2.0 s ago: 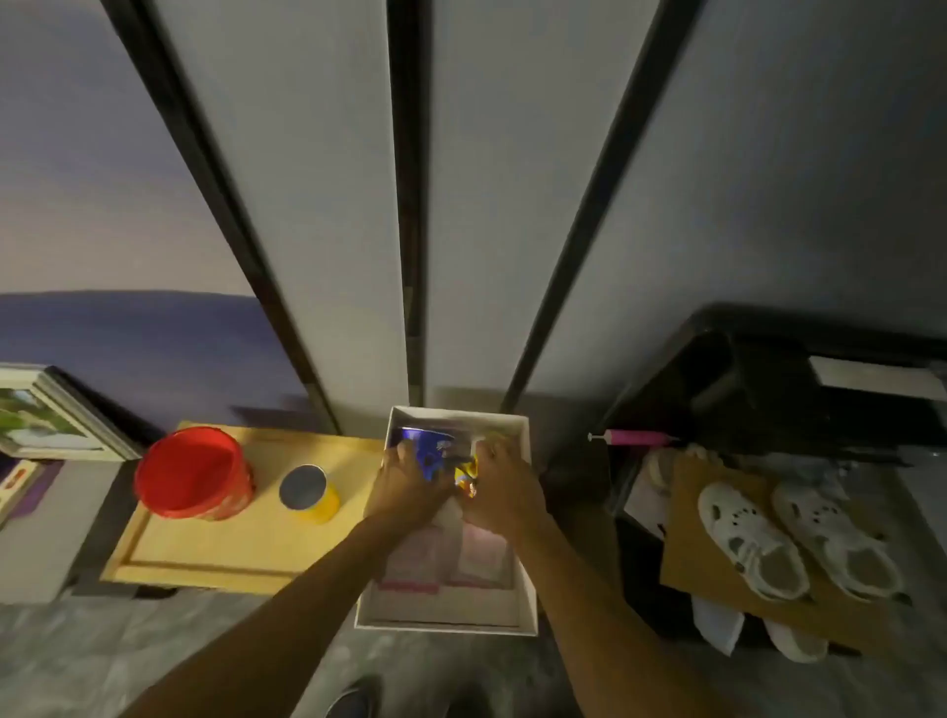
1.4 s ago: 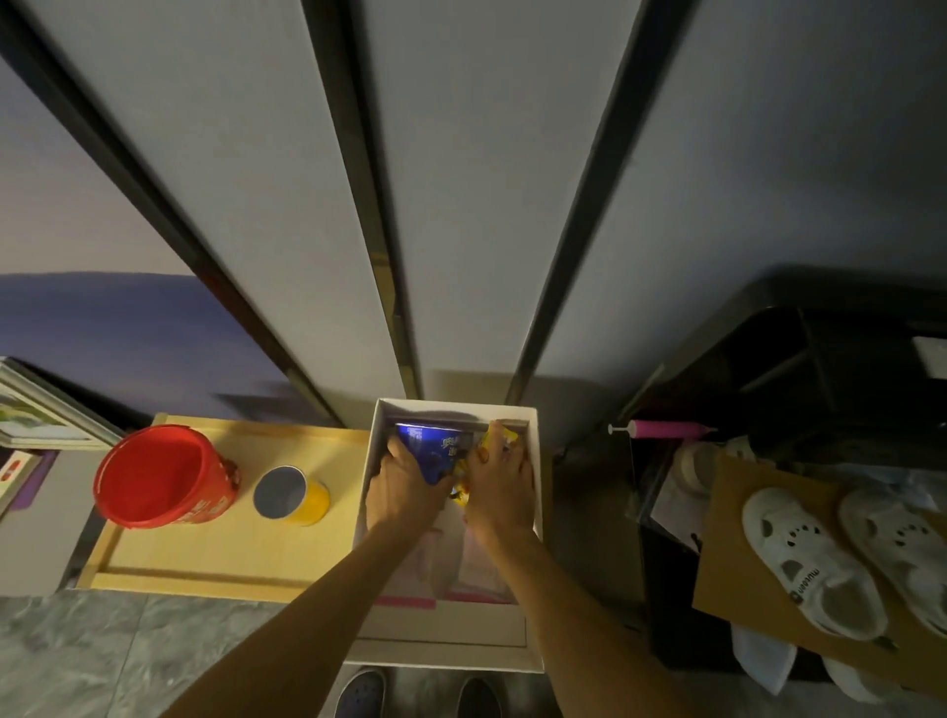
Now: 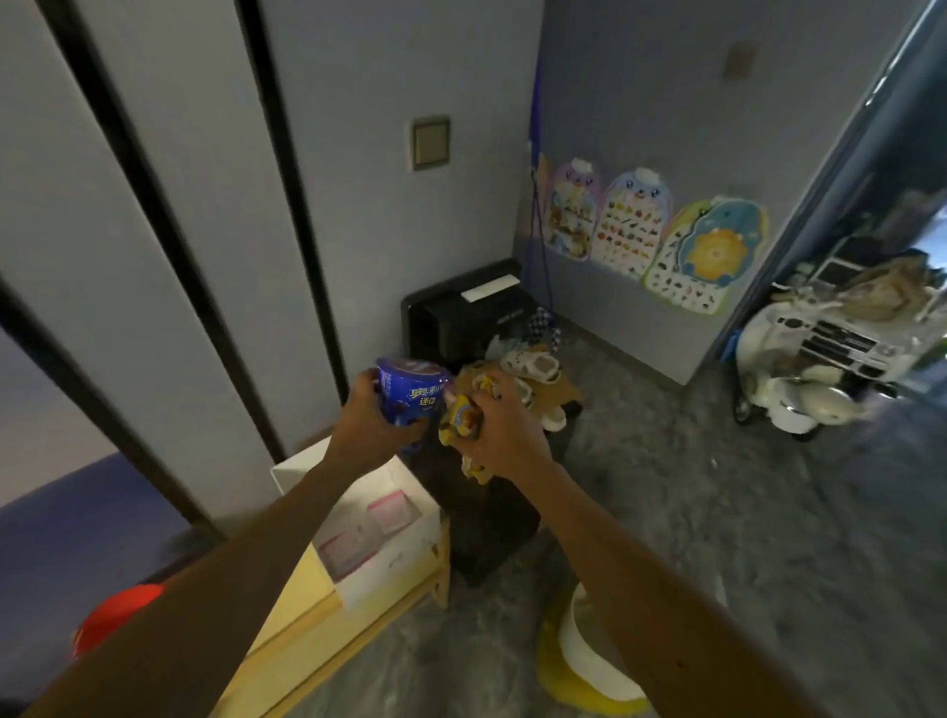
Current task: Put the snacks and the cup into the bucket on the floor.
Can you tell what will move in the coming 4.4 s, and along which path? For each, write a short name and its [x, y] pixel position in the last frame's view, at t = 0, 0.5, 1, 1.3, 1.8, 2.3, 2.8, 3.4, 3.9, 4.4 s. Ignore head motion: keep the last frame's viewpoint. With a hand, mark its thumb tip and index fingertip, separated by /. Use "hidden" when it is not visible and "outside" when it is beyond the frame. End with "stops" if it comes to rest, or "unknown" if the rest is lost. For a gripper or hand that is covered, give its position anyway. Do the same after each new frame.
blue cookie cup: [410, 391] [622, 463] [622, 575] [597, 617] stops
yellow snack packets: [463, 422] [693, 501] [664, 612] [631, 644] stops
left hand: [421, 430]/[389, 380] [660, 506]/[622, 443] [653, 599]/[627, 555] [617, 635]/[597, 590] [642, 591]/[622, 546] [727, 450]/[690, 393] [604, 398]/[559, 339] [345, 429]/[296, 398] [355, 488]/[323, 498] [377, 537]/[354, 539]
right hand: [444, 434]/[467, 385] [672, 511]/[692, 485] [655, 609]/[670, 599] [625, 638]/[637, 618] [649, 605]/[680, 584] [776, 472]/[830, 441] [685, 395]/[714, 336] [412, 405]/[431, 346] [356, 487]/[368, 457] [374, 547]/[370, 511]

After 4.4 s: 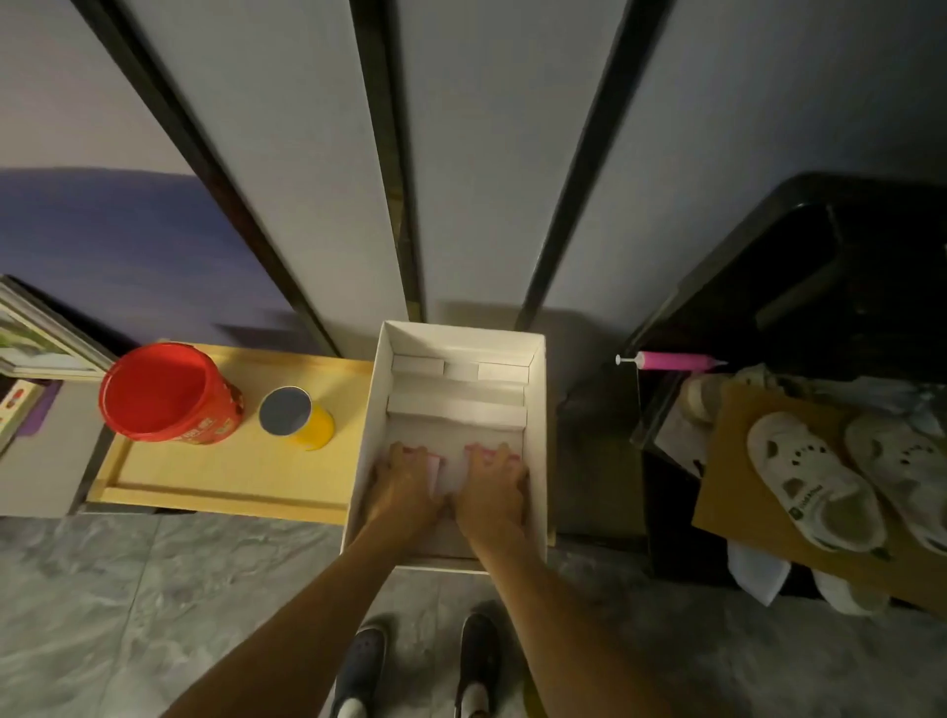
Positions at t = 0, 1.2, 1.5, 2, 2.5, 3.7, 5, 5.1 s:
clear pink-edged snack packet: [429, 474] [334, 330] [552, 559] hidden outside outside hidden hidden
clear pink-edged snack packet: [488, 459] [490, 408] outside hidden outside outside hidden hidden
left hand: [454, 495]/[433, 467] [361, 391]/[365, 257] [574, 566]/[570, 376] outside outside outside unknown
right hand: [447, 493]/[474, 445] [461, 425]/[581, 332] [713, 649]/[932, 580] outside outside outside unknown

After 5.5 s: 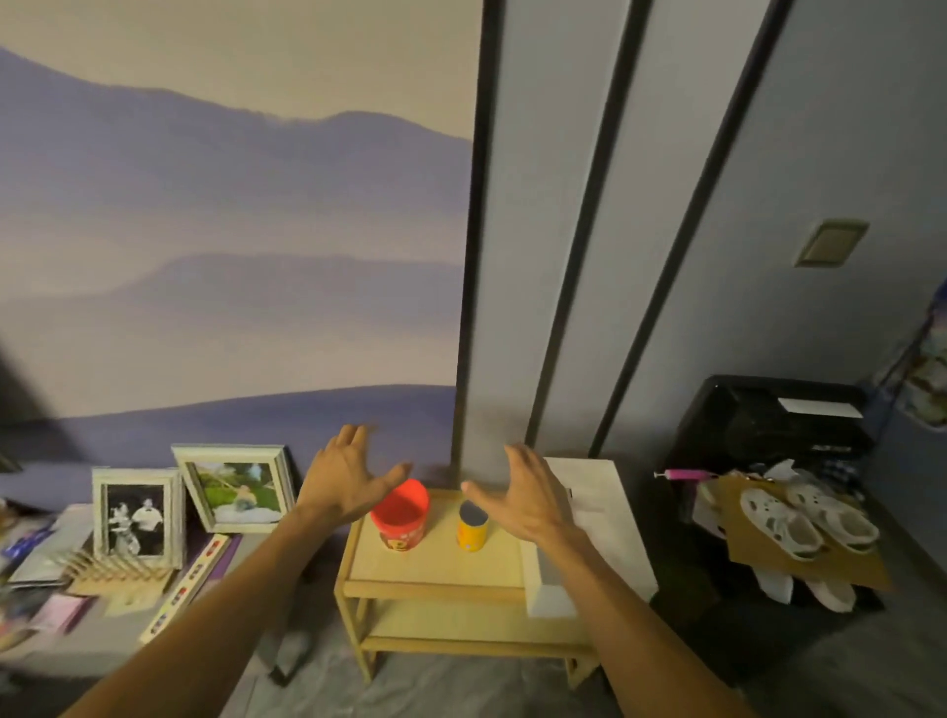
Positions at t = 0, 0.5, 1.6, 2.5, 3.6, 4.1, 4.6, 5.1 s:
red lidded snack tub: [400, 512] [400, 512] [400, 487] [402, 438] outside outside outside outside
small yellow cup with dark top: [472, 524] [472, 524] [468, 494] [483, 468] outside outside outside outside
left hand: [414, 460]/[376, 424] [408, 496]/[366, 453] [428, 506]/[379, 466] [412, 480]/[393, 399] outside outside outside outside
right hand: [465, 480]/[512, 439] [439, 498]/[473, 475] [458, 500]/[474, 475] [468, 479]/[502, 440] outside outside outside outside

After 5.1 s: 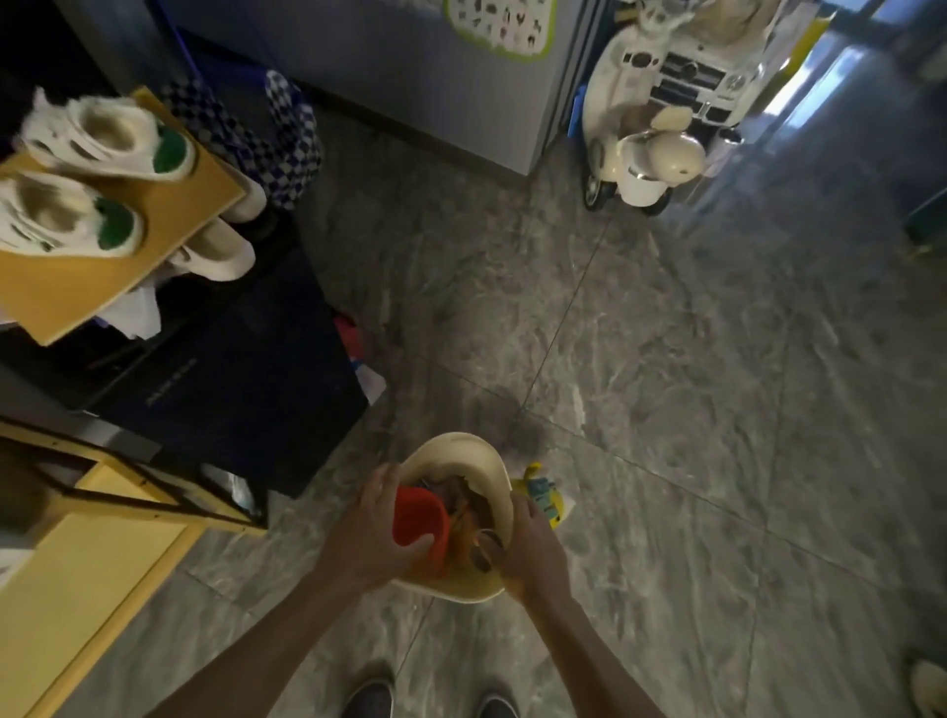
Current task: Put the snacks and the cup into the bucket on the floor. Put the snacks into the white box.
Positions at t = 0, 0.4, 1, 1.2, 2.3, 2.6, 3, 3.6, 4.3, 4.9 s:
left hand: [442, 535]/[403, 453] [393, 383]/[346, 290] unknown
right hand: [474, 533]/[500, 498] [522, 394]/[591, 329] unknown

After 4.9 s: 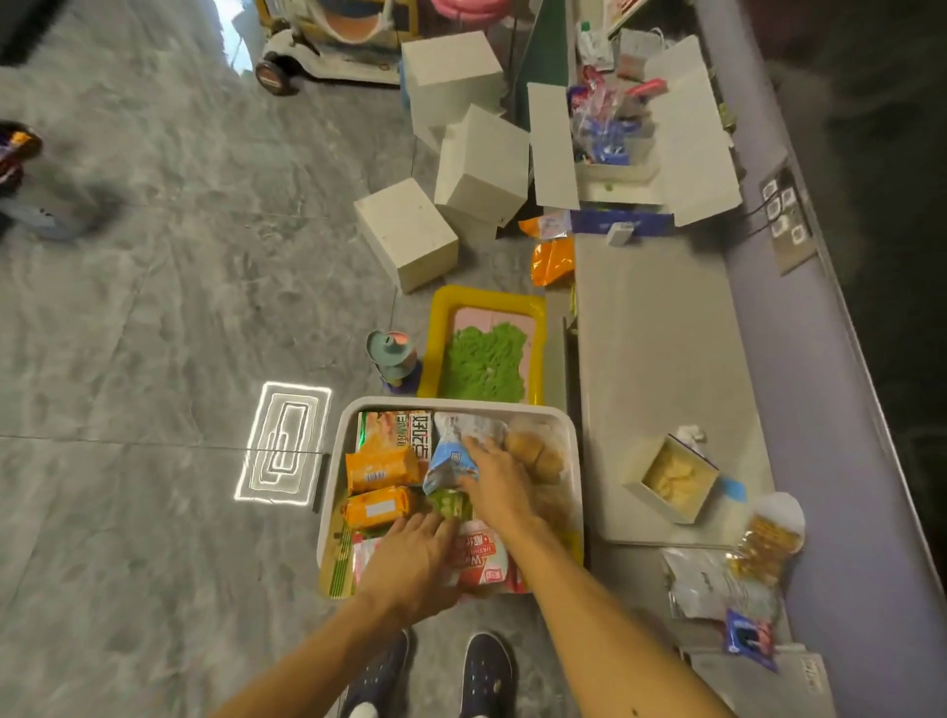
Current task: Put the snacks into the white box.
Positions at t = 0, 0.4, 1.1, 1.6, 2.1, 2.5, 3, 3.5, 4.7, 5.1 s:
red and white wafer pack: [451, 555] [464, 552] outside hidden hidden hidden hidden hidden hidden hidden
blue and white snack bag: [457, 452] [469, 417] outside hidden hidden hidden hidden hidden hidden hidden
left hand: [485, 590]/[461, 515] [486, 595]/[468, 517] outside/[678, 646] unknown
right hand: [462, 472]/[467, 431] [490, 441]/[491, 394] outside unknown

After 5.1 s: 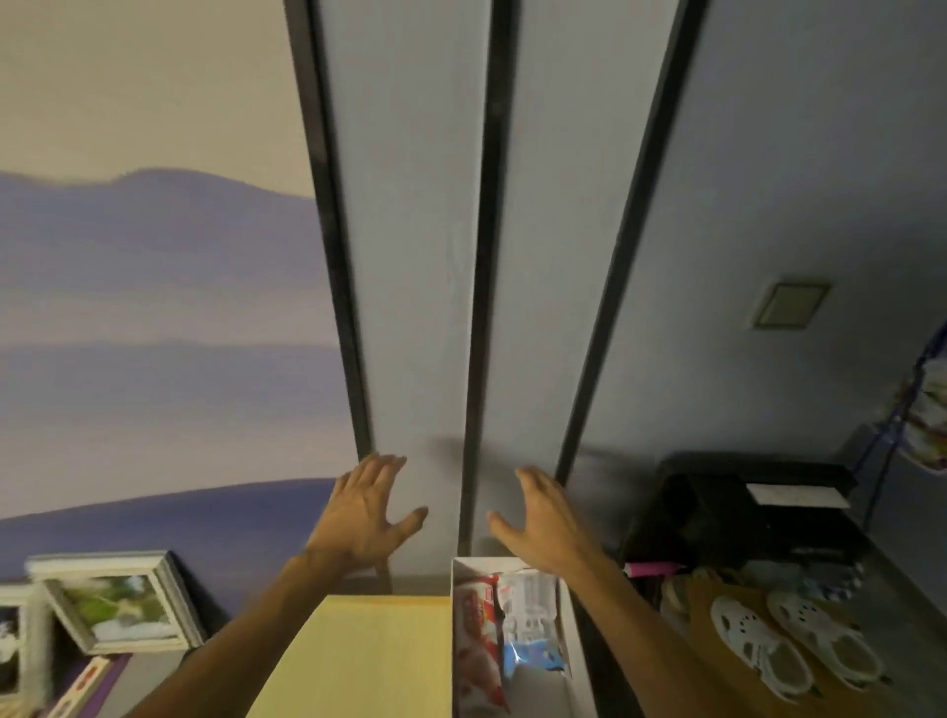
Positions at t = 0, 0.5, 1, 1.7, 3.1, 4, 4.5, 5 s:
left hand: [430, 501]/[406, 449] [101, 533]/[46, 472] outside unknown
right hand: [488, 509]/[518, 459] [274, 472]/[311, 400] outside unknown

